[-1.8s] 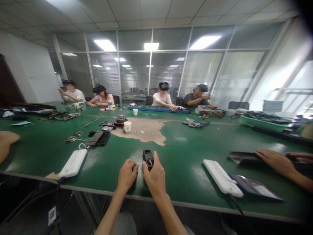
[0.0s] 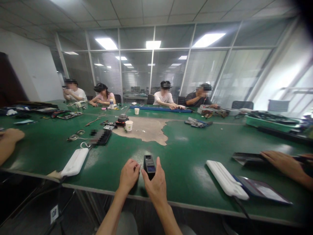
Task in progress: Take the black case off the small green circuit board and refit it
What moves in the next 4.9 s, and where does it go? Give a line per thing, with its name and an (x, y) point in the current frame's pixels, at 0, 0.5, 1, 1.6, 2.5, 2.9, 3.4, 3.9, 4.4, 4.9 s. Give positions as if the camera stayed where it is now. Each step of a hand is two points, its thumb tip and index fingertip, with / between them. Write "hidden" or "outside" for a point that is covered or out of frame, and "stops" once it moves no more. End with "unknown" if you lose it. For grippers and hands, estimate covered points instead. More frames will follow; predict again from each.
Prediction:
black plastic case: (150, 166) (150, 161) (167, 164) (166, 166) (166, 166) (156, 160) (149, 163) (149, 167) (149, 167) (153, 157)
right hand: (145, 170)/(158, 158) (146, 163)/(158, 153) (164, 165)/(176, 156) (161, 168)/(175, 157) (163, 169)/(173, 160) (154, 163)/(166, 151) (146, 167)/(156, 154) (145, 172)/(157, 157) (146, 172)/(155, 159) (151, 161)/(162, 150)

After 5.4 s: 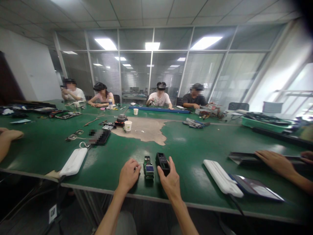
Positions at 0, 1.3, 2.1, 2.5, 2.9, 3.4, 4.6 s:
black plastic case: (163, 164) (163, 165) (148, 162) (149, 166) (149, 167) (153, 159) (162, 167)
right hand: (160, 166)/(171, 157) (162, 167)/(171, 158) (146, 166)/(155, 153) (145, 171)/(157, 157) (145, 173)/(156, 160) (150, 165)/(159, 154) (160, 171)/(168, 161)

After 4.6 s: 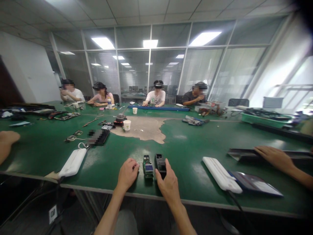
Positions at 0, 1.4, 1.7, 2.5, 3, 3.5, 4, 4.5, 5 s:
black plastic case: (160, 165) (148, 165) (148, 164) (162, 164) (162, 165) (161, 163) (149, 159) (146, 162) (148, 164)
right hand: (158, 169)/(167, 159) (142, 170)/(154, 156) (144, 169)/(153, 158) (160, 167)/(167, 158) (159, 169)/(169, 157) (160, 167)/(167, 158) (146, 164)/(153, 152) (143, 166)/(151, 154) (144, 167)/(152, 158)

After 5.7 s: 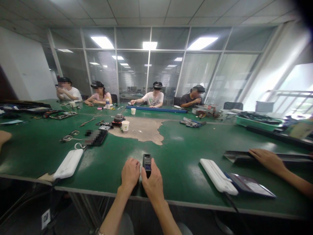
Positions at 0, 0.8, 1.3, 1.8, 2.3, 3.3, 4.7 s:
black plastic case: (147, 164) (159, 159) (160, 165) (160, 166) (149, 159) (147, 165) (160, 166)
right hand: (144, 168)/(152, 159) (157, 162)/(165, 153) (158, 169)/(165, 159) (158, 169)/(165, 160) (147, 162)/(154, 153) (145, 169)/(152, 160) (157, 169)/(167, 159)

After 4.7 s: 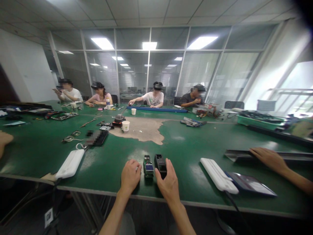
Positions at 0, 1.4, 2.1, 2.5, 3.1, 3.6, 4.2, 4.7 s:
black plastic case: (160, 165) (147, 163) (147, 164) (147, 164) (160, 162) (159, 165) (159, 165) (154, 159)
right hand: (157, 168)/(167, 159) (145, 166)/(153, 155) (145, 167)/(153, 159) (145, 167)/(152, 159) (159, 164)/(167, 156) (157, 167)/(166, 158) (159, 169)/(165, 160) (152, 161)/(161, 152)

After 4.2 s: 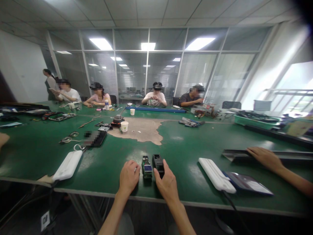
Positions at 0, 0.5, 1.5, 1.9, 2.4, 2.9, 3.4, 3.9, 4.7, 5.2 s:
black plastic case: (158, 166) (153, 160) (145, 165) (145, 164) (151, 156) (158, 165) (158, 165) (159, 163) (146, 160) (145, 166)
right hand: (157, 169)/(164, 160) (151, 162)/(159, 152) (143, 168)/(151, 157) (144, 168)/(149, 158) (150, 158)/(158, 148) (158, 166)/(165, 157) (156, 169)/(164, 158) (159, 165)/(164, 156) (145, 164)/(151, 152) (142, 170)/(151, 159)

